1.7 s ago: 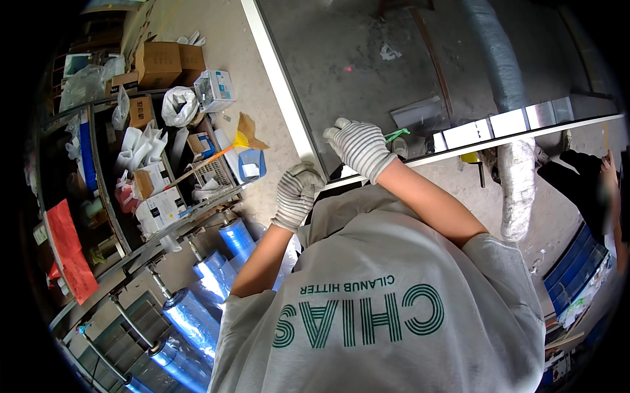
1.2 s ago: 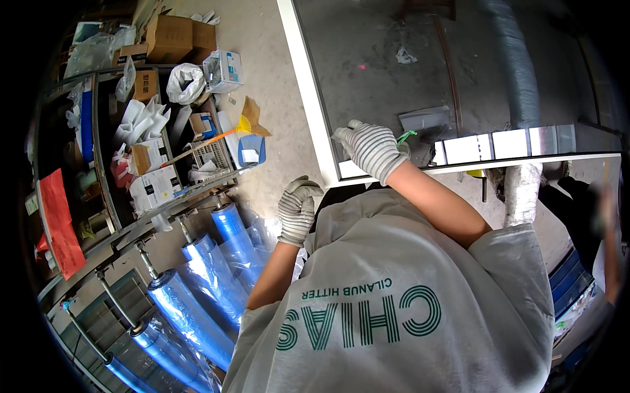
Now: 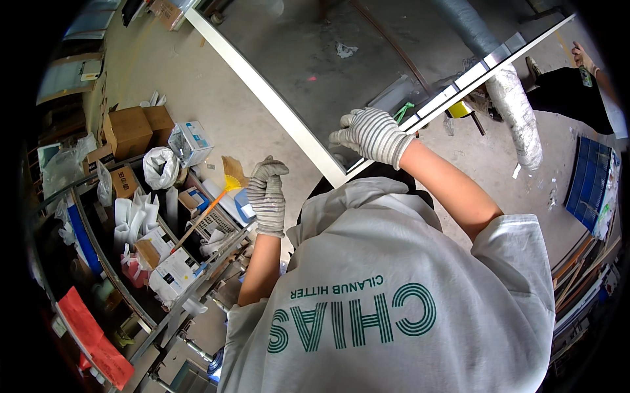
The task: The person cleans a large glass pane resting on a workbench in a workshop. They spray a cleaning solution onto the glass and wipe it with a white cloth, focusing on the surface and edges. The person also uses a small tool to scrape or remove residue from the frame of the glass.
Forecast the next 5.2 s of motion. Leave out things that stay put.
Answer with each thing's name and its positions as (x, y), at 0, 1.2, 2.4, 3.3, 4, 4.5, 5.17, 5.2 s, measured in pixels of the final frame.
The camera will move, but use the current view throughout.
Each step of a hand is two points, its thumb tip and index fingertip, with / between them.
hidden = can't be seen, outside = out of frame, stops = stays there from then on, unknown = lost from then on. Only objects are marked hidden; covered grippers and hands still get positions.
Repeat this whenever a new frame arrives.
small metal scraper blade with green piece: (335, 145) (306, 164) (227, 38) (210, 45) (217, 12) outside outside outside
left hand: (279, 171)/(286, 172) (304, 168)/(303, 162) (181, 79)/(184, 77) outside outside outside outside outside
right hand: (348, 144)/(340, 143) (307, 171)/(309, 165) (231, 37)/(231, 45) (205, 49)/(208, 53) (211, 15)/(212, 21) outside outside outside

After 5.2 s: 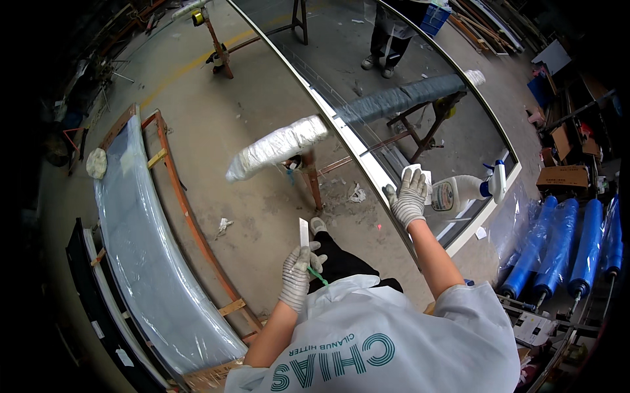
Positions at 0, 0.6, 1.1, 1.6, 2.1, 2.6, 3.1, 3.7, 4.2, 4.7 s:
white wiping cloth: (416, 182) (316, 78) (326, 83) (325, 84) (321, 79) (279, 37) (348, 115) (287, 47) (282, 43) (295, 45)
small metal scraper blade with green piece: (303, 234) (210, 183) hidden hidden hidden hidden hidden hidden hidden hidden
left hand: (306, 247)/(317, 247) (213, 187)/(217, 189) (283, 169)/(283, 177) (285, 175)/(284, 178) (234, 155)/(236, 158) (233, 112)/(235, 118) (243, 88)/(245, 93) (272, 24)/(285, 22) (262, 54)/(281, 53) (297, 50)/(309, 48)
right hand: (391, 187)/(407, 169) (302, 97)/(309, 80) (314, 110)/(323, 82) (313, 110)/(321, 86) (299, 103)/(318, 83) (261, 53)/(273, 45) (327, 125)/(340, 120) (270, 56)/(284, 54) (280, 59)/(285, 59) (306, 85)/(308, 85)

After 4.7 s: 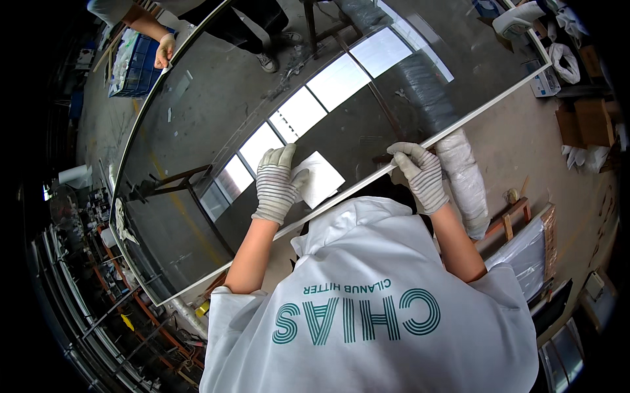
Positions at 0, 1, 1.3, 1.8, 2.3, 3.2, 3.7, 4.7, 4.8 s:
white spray bottle with blue nozzle: (519, 19) (519, 19) (519, 19) (519, 19) (519, 19) (502, 173) (474, 208) (486, 203) (486, 201)
white wiping cloth: (316, 179) (377, 126) (275, 186) (345, 111) (289, 170) (359, 164) (355, 168) (241, 199) (269, 188)
left hand: (307, 175)/(299, 155) (380, 160)/(387, 131) (292, 205)/(285, 180) (358, 137)/(343, 105) (309, 194)/(290, 165) (363, 194)/(360, 165) (354, 200)/(363, 176) (268, 206)/(250, 185) (287, 208)/(272, 183)
right hand: (397, 155)/(391, 151) (464, 151)/(461, 145) (462, 147)/(461, 142) (463, 144)/(462, 141) (540, 23)/(548, 27) (558, 142)/(557, 131) (524, 189)/(524, 190) (538, 182)/(538, 183) (539, 178)/(538, 180)

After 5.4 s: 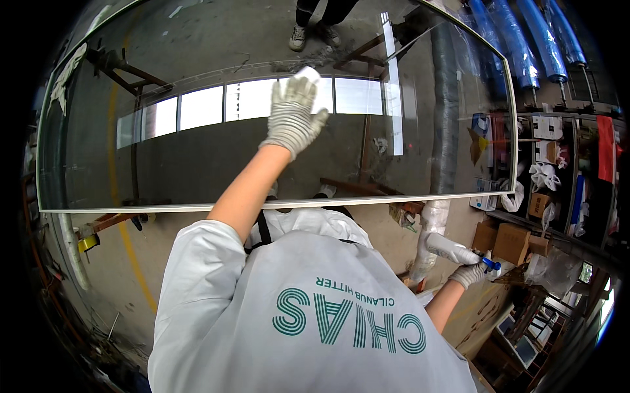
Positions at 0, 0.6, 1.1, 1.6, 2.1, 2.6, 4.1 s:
white wiping cloth: (301, 84) (333, 55) (307, 26) (419, 187) (144, 172) (263, 179) (286, 179)
left hand: (320, 116)/(310, 88) (348, 80)/(335, 54) (327, 48)/(313, 25) (410, 211)/(418, 188) (165, 180)/(147, 165) (256, 211)/(266, 187) (273, 208)/(289, 187)
right hand: (489, 252)/(487, 252) (487, 257)/(488, 254) (483, 274)/(481, 273) (487, 259)/(486, 260) (492, 255)/(490, 255) (492, 237)/(492, 244) (452, 238)/(460, 234)

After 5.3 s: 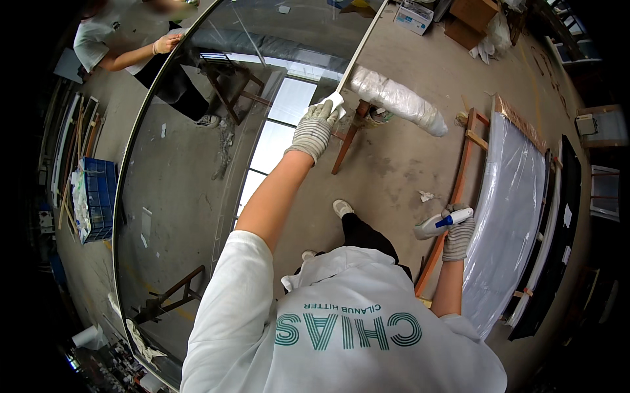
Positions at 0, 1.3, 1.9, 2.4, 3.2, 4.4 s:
white spray bottle with blue nozzle: (438, 224) (405, 138) (332, 225) (359, 221) (390, 217) (342, 260)
white wiping cloth: (330, 107) (267, 226) (287, 208) (282, 239) (346, 85) (271, 264)
left hand: (337, 119)/(333, 107) (274, 243)/(266, 225) (287, 219)/(281, 206) (276, 251)/(283, 234) (331, 104)/(342, 87) (278, 277)/(268, 263)
right hand: (448, 208)/(455, 205) (391, 112)/(394, 95) (331, 229)/(322, 218) (352, 224)/(352, 216) (386, 215)/(383, 207) (333, 266)/(332, 258)

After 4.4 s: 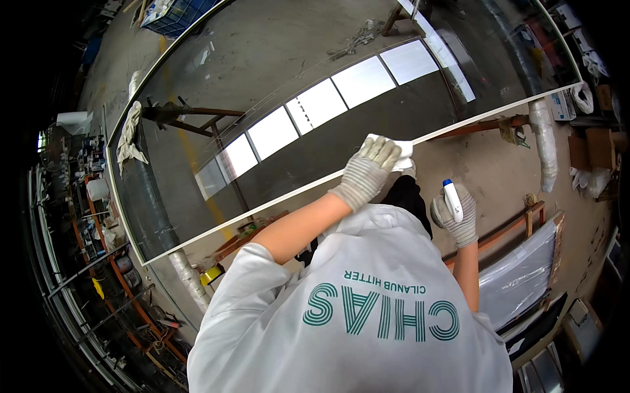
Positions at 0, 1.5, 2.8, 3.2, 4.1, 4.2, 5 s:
white spray bottle with blue nozzle: (452, 202) (489, 188) (469, 171) (460, 179) (454, 168) (450, 166) (455, 181)
white wiping cloth: (392, 152) (496, 108) (432, 135) (432, 137) (431, 139) (434, 139) (314, 178)
left hand: (382, 169)/(392, 148) (491, 120)/(500, 111) (424, 130)/(422, 113) (420, 142)/(425, 132) (427, 148)/(418, 129) (430, 148)/(423, 132) (314, 198)/(319, 183)
right hand: (440, 201)/(446, 194) (479, 184)/(487, 170) (456, 165)/(456, 146) (454, 178)/(454, 165) (447, 163)/(444, 154) (445, 162)/(442, 152) (447, 175)/(445, 166)

